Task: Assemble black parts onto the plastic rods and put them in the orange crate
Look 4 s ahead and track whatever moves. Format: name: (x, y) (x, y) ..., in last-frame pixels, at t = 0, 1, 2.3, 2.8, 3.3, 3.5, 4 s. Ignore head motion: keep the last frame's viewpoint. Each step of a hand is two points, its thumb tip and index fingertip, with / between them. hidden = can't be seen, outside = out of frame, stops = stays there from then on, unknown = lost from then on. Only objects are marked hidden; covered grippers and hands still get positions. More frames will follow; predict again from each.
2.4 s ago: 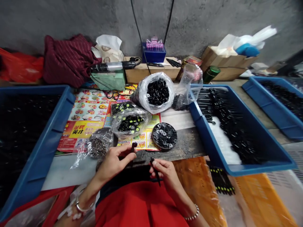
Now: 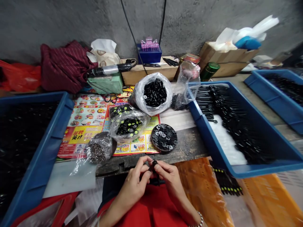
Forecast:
black plastic rod: (156, 172) (160, 185) (155, 176) (154, 173) (152, 171) stops
long black plastic handle piece: (148, 168) (144, 178) hidden hidden hidden hidden hidden
small black plastic tip: hidden hidden hidden (152, 86) (148, 163) (149, 165) (148, 161)
left hand: (151, 171)/(153, 163) (149, 170)/(150, 170) (153, 97)/(157, 96) (158, 88)/(158, 86) (148, 168)/(155, 161) (146, 175)/(157, 164) (149, 158)/(148, 158)
right hand: (154, 166)/(149, 166) (152, 173)/(146, 177) (157, 174)/(152, 180) unknown

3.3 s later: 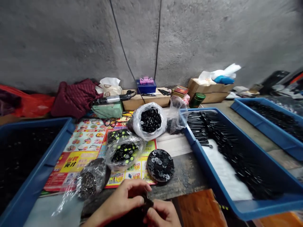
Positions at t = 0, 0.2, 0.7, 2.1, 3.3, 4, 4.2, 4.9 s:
black plastic rod: (149, 209) (148, 208) (150, 207) (145, 216) (139, 224) (139, 213) (141, 209) (141, 212)
small black plastic tip: (144, 198) (144, 201) (144, 196) (142, 210) (133, 216) (135, 202) (137, 198) (137, 204)
left hand: (143, 205)/(152, 195) (141, 215)/(154, 199) (145, 191)/(145, 191) (141, 219)/(148, 211) (88, 190)/(95, 180) (96, 187)/(98, 186) (122, 202)/(125, 203) (140, 208)/(145, 213)

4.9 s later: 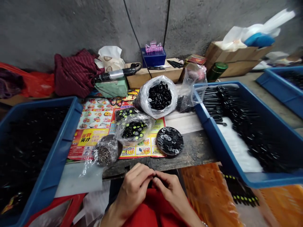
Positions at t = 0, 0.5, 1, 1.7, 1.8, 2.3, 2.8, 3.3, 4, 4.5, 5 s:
black plastic rod: (152, 177) (152, 179) (152, 180) (152, 182) (153, 184) (152, 180) (146, 173) (129, 150) (116, 142) (117, 141) (124, 149)
small black plastic tip: (147, 171) (148, 174) (147, 174) hidden hidden hidden (139, 167) (136, 146) hidden hidden (127, 141)
left hand: (150, 174)/(155, 178) (150, 181)/(153, 172) (152, 180)/(151, 172) (153, 184)/(157, 185) (153, 185)/(158, 187) (149, 177)/(153, 177) (144, 173)/(146, 169) (132, 150)/(136, 147) (120, 136)/(122, 131) (121, 140)/(123, 135) (129, 151)/(125, 145)
right hand: (153, 178)/(149, 183) (152, 182)/(147, 190) (151, 182)/(145, 189) (155, 184)/(157, 198) (155, 185)/(157, 199) (154, 181)/(150, 190) (153, 178)/(147, 178) (145, 133)/(139, 131) (146, 132)/(147, 133) (147, 135)/(141, 133) (140, 135)/(137, 135)

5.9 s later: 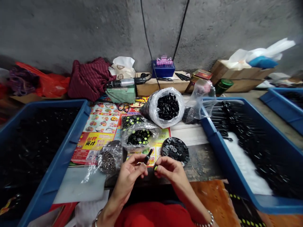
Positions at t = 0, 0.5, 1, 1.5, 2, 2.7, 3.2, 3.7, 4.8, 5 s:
black plastic rod: (146, 160) (153, 165) (151, 168) (157, 173) (159, 174) (160, 175) stops
small black plastic tip: (150, 153) (158, 159) (157, 160) (162, 166) (164, 167) (164, 167) (165, 168) (164, 168) (165, 169) (165, 170)
black cap with green dot: (156, 169) (151, 179) (147, 191) (160, 173) (162, 174) stops
left hand: (148, 164)/(146, 158) (151, 170)/(152, 165) (152, 171)/(151, 165) (155, 177)/(157, 171) (157, 179)/(159, 172) (160, 181)/(160, 175) stops
right hand: (156, 167)/(157, 165) (144, 191)/(141, 190) (148, 195)/(145, 189) (163, 177)/(161, 169) (163, 177)/(162, 169) (162, 178)/(162, 175) (165, 174)/(162, 179) (164, 176)/(163, 172) (165, 178)/(164, 175) (163, 178)/(163, 176)

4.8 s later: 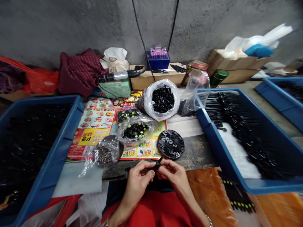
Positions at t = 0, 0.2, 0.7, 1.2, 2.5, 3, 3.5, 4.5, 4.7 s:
black plastic rod: (156, 167) (156, 168) (158, 168) (157, 169) (160, 169) (160, 170) (159, 172) (162, 173) (162, 172)
small black plastic tip: (160, 160) (160, 161) (161, 161) (162, 162) (164, 163) (165, 164) (164, 165) (171, 164) (170, 163)
black cap with green dot: (158, 165) (158, 166) (159, 167) (159, 167) (162, 168) (162, 169) (160, 171) (167, 170) (167, 169)
left hand: (155, 171)/(157, 166) (156, 172)/(157, 166) (156, 173)/(158, 168) (157, 173)/(158, 167) (158, 174)/(159, 168) (159, 175)/(160, 170) (159, 175)/(161, 171) (157, 177)/(159, 173) (156, 179)/(159, 174)
right hand: (159, 168)/(159, 166) (158, 169)/(159, 167) (162, 166)/(159, 166) (159, 169)/(158, 173) (160, 170)/(163, 172) (160, 172)/(164, 177) (161, 168)/(162, 181) (159, 176)/(159, 168) (159, 175)/(158, 166)

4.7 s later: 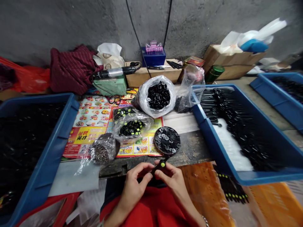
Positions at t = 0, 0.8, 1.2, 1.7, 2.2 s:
black plastic rod: (158, 168) (158, 172) (160, 176) (160, 173) (160, 170)
left hand: (152, 175)/(154, 170) (149, 176)/(149, 171) (157, 182)/(150, 173) (160, 181)/(151, 173) (159, 178)/(153, 171)
right hand: (155, 171)/(154, 163) (156, 175)/(153, 167) (163, 176)/(157, 169) (162, 170)/(156, 167) (164, 166)/(158, 162)

